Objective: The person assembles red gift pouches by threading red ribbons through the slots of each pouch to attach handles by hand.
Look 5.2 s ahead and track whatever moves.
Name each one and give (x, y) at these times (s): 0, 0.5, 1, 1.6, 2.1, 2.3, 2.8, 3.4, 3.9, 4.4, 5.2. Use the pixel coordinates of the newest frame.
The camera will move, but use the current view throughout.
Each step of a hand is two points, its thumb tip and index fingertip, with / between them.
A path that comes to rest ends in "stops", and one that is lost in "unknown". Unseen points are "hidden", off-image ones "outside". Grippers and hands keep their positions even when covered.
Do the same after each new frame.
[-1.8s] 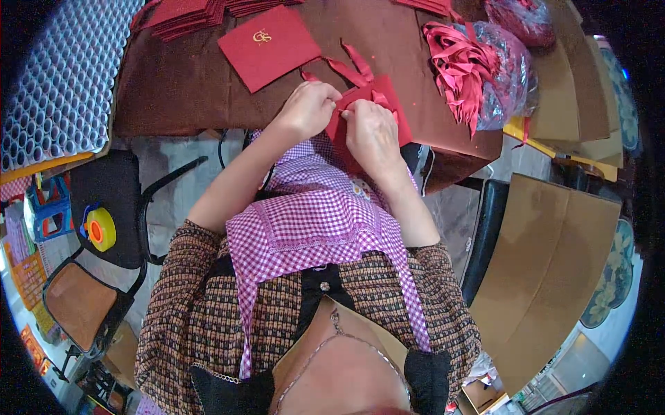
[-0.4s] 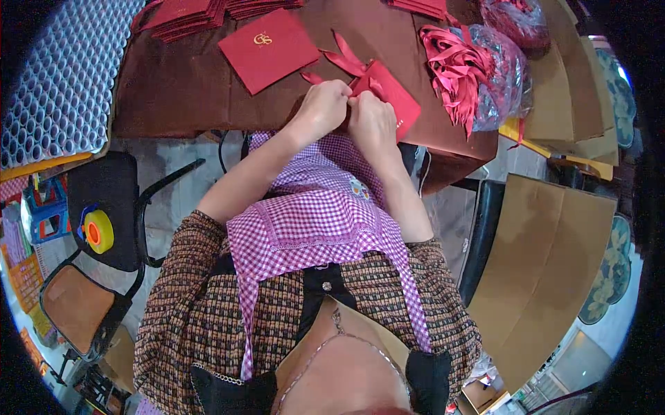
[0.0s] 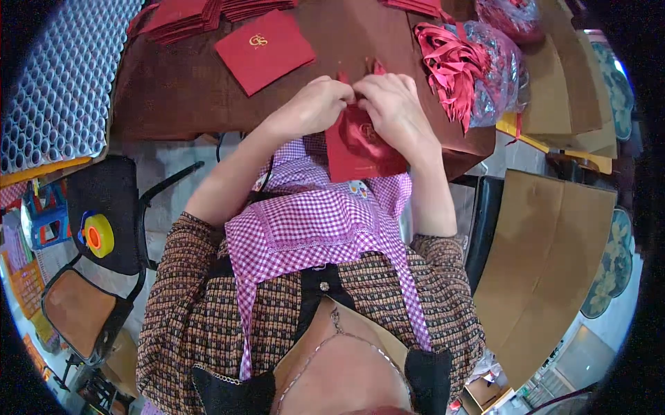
red gift pouch with gold logo: (366, 140) (359, 152) (364, 162) (367, 163) (363, 161) (362, 159) (360, 163) (401, 42) outside outside outside
red satin ribbon: (359, 137) (363, 163) (363, 174) (365, 171) (362, 171) (360, 168) (375, 98) (456, 28) hidden hidden hidden
left hand: (340, 101)/(344, 98) (347, 126)/(348, 115) (348, 138)/(356, 128) (347, 138)/(355, 132) (344, 132)/(351, 116) (340, 132)/(347, 119) (338, 130)/(345, 118) (321, 44)/(328, 38) outside outside outside
right hand: (368, 99)/(364, 87) (365, 117)/(364, 115) (369, 127)/(359, 125) (361, 133)/(351, 127) (360, 127)/(358, 125) (365, 123)/(361, 122) (397, 81)/(392, 80) (436, 76)/(412, 43) outside (399, 10)/outside (435, 48)/(422, 42)

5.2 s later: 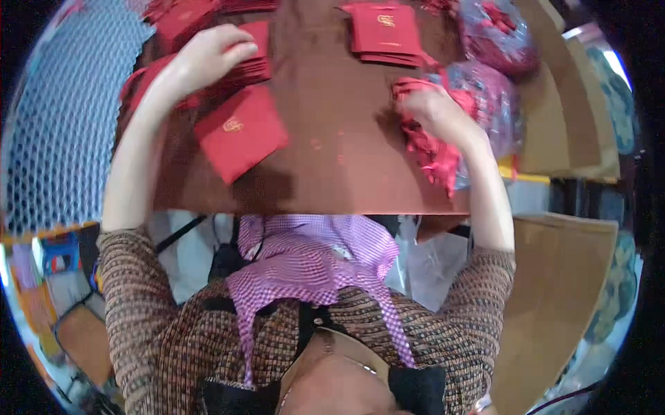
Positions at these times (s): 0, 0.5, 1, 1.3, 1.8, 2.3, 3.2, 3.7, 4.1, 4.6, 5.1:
red gift pouch with gold logo: (241, 132) (250, 131) (259, 139) (286, 159) (325, 193) (330, 203) (329, 203) (329, 202) (328, 204) (331, 213) (329, 214)
red satin ribbon: hidden hidden (400, 132) (406, 127) (408, 140) (394, 153) (390, 152) (384, 155) (378, 151) (378, 160) (378, 161)
left hand: (250, 49)/(247, 41) (242, 128)/(227, 107) (237, 113)/(231, 106) (262, 130)/(260, 118) (302, 166)/(303, 159) (319, 173)/(314, 167) (320, 173)/(316, 167) (318, 172)/(316, 167) (320, 175)/(316, 169) (321, 181)/(328, 176) (324, 183)/(327, 179)
right hand: (417, 109)/(402, 104) (427, 136)/(425, 128) (389, 151)/(389, 138) (391, 155)/(394, 144) (364, 158)/(366, 155) (340, 174)/(342, 171) (335, 173)/(341, 172) (331, 171)/(338, 175) (332, 170)/(339, 167) (346, 174)/(342, 171) (345, 176)/(339, 175)

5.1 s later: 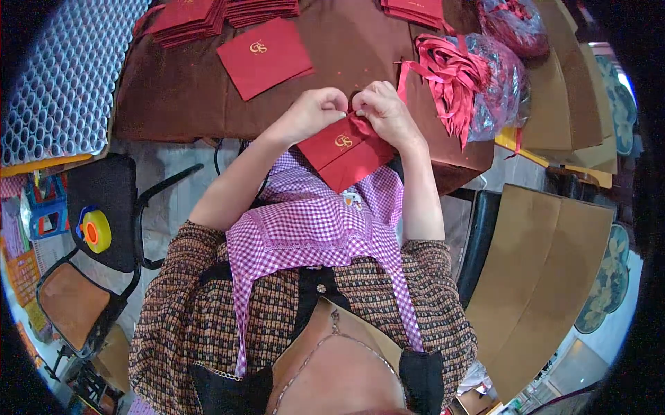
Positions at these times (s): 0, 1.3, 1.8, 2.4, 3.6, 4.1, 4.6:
red gift pouch with gold logo: (346, 145) (356, 142) (356, 145) (354, 139) (358, 134) stops
red satin ribbon: (399, 99) (384, 118) (393, 120) (363, 113) (369, 114) (365, 114) (363, 117)
left hand: (343, 115)/(346, 112) (324, 118)/(327, 102) (330, 126)/(331, 118) (321, 132)/(329, 120) stops
right hand: (365, 110)/(360, 106) (389, 90)/(383, 81) (400, 79)/(405, 78) (359, 132)/(359, 128) (341, 131)/(346, 134) (337, 133)/(345, 137) (336, 132)/(343, 139)

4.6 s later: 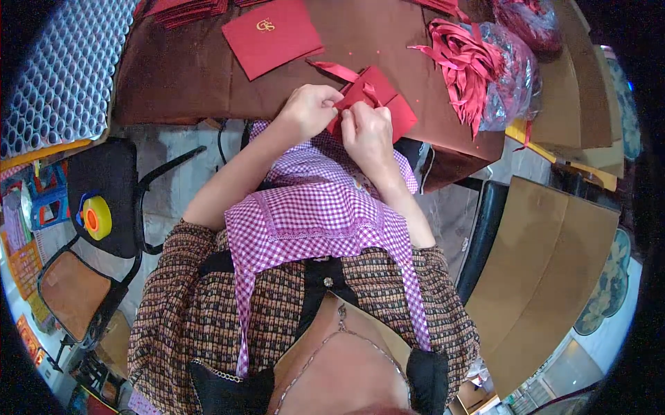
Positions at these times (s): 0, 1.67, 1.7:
right hand: (346, 113)/(353, 120) (364, 111)/(368, 116) (362, 112)/(367, 116)

